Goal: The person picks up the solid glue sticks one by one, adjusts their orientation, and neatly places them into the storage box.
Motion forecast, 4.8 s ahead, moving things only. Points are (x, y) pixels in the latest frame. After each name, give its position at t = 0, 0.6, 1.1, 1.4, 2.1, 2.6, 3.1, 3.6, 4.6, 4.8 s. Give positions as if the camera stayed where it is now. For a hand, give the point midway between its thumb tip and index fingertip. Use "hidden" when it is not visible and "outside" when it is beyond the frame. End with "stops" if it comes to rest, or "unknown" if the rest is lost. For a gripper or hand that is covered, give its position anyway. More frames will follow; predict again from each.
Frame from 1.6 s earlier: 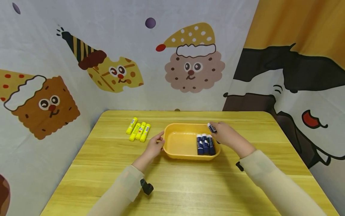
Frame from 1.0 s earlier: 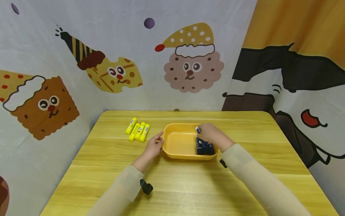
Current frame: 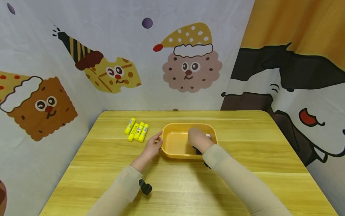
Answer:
left hand: (163, 136) (163, 136) (163, 136) (163, 136) (163, 136) (163, 136) (159, 134) (144, 129) (129, 123) (128, 123)
right hand: (193, 140) (193, 138) (192, 138) (192, 140) (190, 137) (193, 129) (207, 125) (220, 129) (217, 137) (217, 137)

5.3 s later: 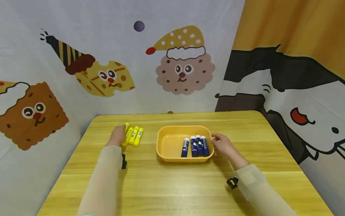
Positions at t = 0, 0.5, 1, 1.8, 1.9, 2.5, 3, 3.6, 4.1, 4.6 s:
yellow glue stick: (125, 129) (120, 135) (117, 137) (131, 133) (134, 133) (149, 135) (160, 136) (168, 138) (176, 141) (179, 143)
left hand: (123, 129) (119, 133) (116, 133) (131, 128) (134, 128) (149, 130) (161, 130) (171, 132) (177, 135) (181, 138)

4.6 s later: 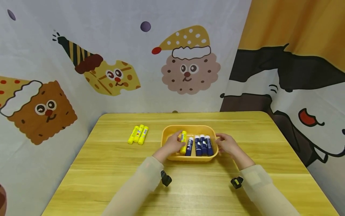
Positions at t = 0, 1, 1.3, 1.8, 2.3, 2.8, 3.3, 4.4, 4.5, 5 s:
left hand: (185, 137) (189, 140) (189, 140) (188, 141) (187, 140) (182, 131) (168, 123) (135, 125) (135, 125) (134, 128)

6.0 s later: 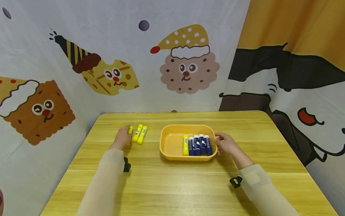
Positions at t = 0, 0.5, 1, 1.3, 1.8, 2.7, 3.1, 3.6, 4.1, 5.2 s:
yellow glue stick: (130, 132) (129, 132) (134, 131) (141, 129) (150, 128) (165, 134) (172, 136) (178, 140) (180, 143) (181, 144)
left hand: (131, 128) (129, 126) (134, 124) (140, 122) (150, 121) (166, 128) (173, 129) (180, 134) (181, 136) (182, 139)

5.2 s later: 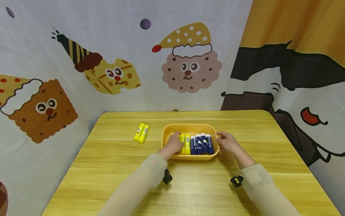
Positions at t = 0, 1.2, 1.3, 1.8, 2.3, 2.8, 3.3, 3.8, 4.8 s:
left hand: (183, 138) (181, 130) (178, 126) (154, 117) (144, 122) (138, 124) (140, 126) (138, 129) (134, 125)

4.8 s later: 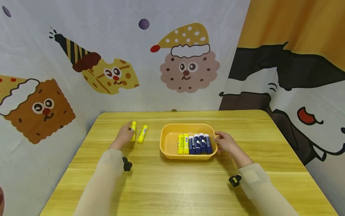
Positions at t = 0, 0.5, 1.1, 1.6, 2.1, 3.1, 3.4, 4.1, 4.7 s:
yellow glue stick: (133, 131) (139, 129) (147, 127) (152, 127) (158, 128) (166, 134) (167, 134) (174, 139) (176, 142)
left hand: (133, 125) (139, 123) (147, 122) (152, 122) (159, 123) (167, 127) (168, 129) (174, 133) (176, 137)

